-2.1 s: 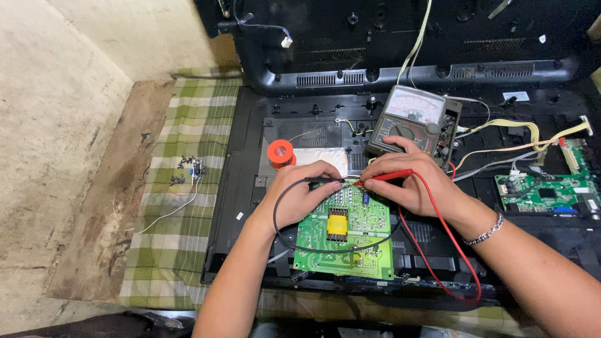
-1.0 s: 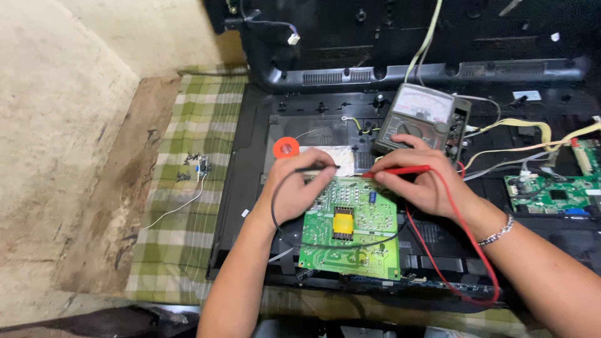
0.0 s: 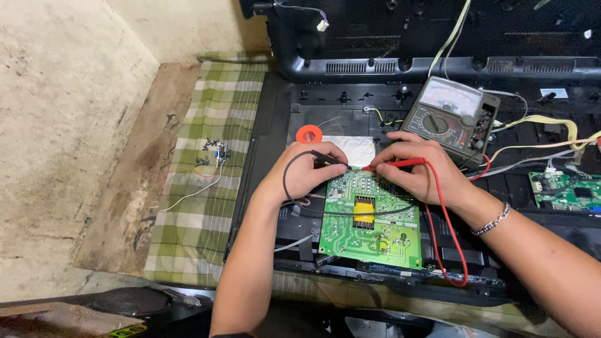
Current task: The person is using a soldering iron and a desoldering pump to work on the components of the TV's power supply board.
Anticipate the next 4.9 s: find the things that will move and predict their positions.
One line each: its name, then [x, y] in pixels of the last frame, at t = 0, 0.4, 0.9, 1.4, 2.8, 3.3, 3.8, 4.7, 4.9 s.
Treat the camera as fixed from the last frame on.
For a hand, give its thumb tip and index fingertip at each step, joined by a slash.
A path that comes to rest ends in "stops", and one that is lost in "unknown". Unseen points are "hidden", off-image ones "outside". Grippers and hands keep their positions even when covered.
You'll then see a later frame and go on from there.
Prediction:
red multimeter probe: [398, 163] [398, 164] [398, 165] [398, 165] [397, 166] [393, 169] [383, 182] [388, 181] [391, 181]
black multimeter probe: [329, 159] [330, 158] [330, 158] [330, 157] [329, 159] [314, 159] [316, 169] stops
left hand: [344, 168]/[347, 162] [345, 168]/[348, 161] [344, 167]/[349, 162] [344, 165]/[349, 159] [343, 166]/[347, 160] [331, 175]/[331, 169] [329, 184]/[330, 180] stops
right hand: [376, 169]/[374, 167] [376, 169]/[374, 168] [375, 170]/[372, 169] [374, 170]/[372, 170] [373, 170]/[371, 169] [370, 175]/[371, 171] [366, 188]/[361, 186] [368, 188]/[369, 187] [370, 187]/[369, 187]

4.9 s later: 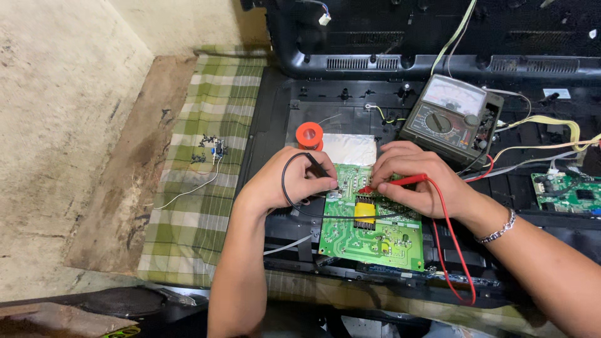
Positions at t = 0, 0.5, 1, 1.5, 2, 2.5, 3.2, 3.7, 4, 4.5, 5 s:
red multimeter probe: [396, 182] [398, 164] [451, 155] [474, 144] [499, 125] [516, 136] [481, 207] [432, 167] [438, 177] [428, 174] [424, 174]
black multimeter probe: [319, 168] hidden hidden hidden hidden hidden [466, 198] [324, 154] [330, 177] [346, 188] [347, 188]
gray analog multimeter: [453, 116] [453, 116] [453, 116] [460, 121] [435, 113] [442, 118] [449, 118] stops
left hand: [332, 184]/[333, 181] [378, 187]/[373, 178] [343, 213]/[340, 187] [218, 302]/[219, 297] outside outside [369, 212]/[379, 187] [293, 143]/[321, 145] [342, 176]/[327, 173] [357, 187]/[356, 184] [358, 187]/[355, 185]
right hand: [375, 188]/[374, 188] [386, 195]/[375, 160] [436, 163]/[423, 155] [447, 145]/[444, 135] [474, 113]/[469, 132] [497, 123]/[492, 118] [449, 205]/[443, 191] [409, 171]/[401, 155] [414, 176]/[404, 171] [406, 173]/[402, 172] [405, 176]/[404, 175]

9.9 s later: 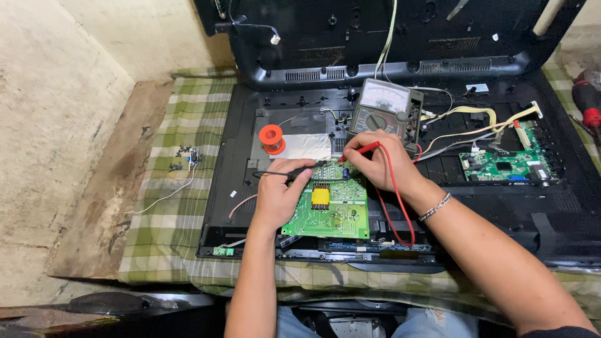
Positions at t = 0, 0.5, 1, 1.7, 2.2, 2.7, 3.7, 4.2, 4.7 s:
red multimeter probe: [361, 150] [362, 153] [361, 151] [367, 146] [372, 144] [393, 125] [545, 275] [545, 256] [497, 173]
black multimeter probe: [304, 169] [304, 169] [303, 169] [303, 169] [303, 169] [296, 164] [445, 213] [522, 238] [439, 159]
left hand: [308, 171]/[314, 165] [308, 172]/[314, 165] [309, 171]/[313, 164] [308, 171]/[313, 165] [308, 171]/[312, 165] [298, 167]/[302, 156] unknown
right hand: [346, 152]/[347, 155] [344, 154]/[349, 159] [345, 151]/[350, 158] [351, 147]/[355, 155] [356, 145]/[362, 154] [380, 120]/[370, 117] [538, 257]/[528, 247] [540, 238]/[532, 228] [454, 160]/[444, 149]

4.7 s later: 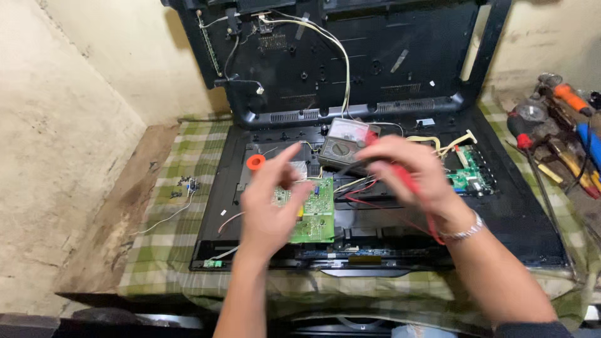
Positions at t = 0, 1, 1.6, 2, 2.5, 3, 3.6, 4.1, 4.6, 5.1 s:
red multimeter probe: [399, 172] [347, 180] stops
black multimeter probe: [362, 164] [295, 199] [299, 200] stops
left hand: [303, 185]/[293, 148] [300, 201]/[301, 193] [303, 201]/[304, 196] stops
right hand: [372, 165]/[363, 157] [330, 188]/[330, 188] stops

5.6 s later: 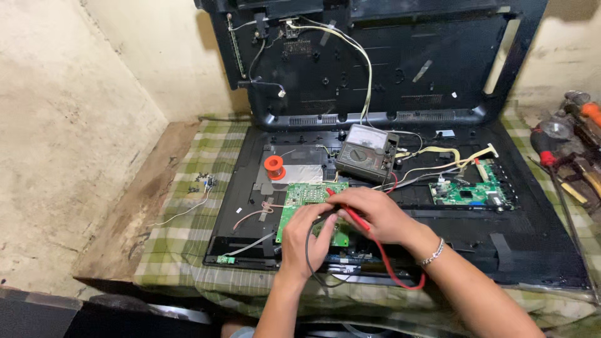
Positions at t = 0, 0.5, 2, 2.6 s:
red multimeter probe: [350, 212] [369, 133] [341, 168] [339, 168]
black multimeter probe: [328, 212] [345, 148] [328, 189] [325, 188]
left hand: [333, 217]/[333, 209] [217, 209]/[216, 198] [184, 202]/[184, 201] [184, 204]/[184, 201]
right hand: [339, 211]/[328, 202] [358, 136]/[350, 138] [324, 164]/[331, 176] [323, 165]/[332, 176]

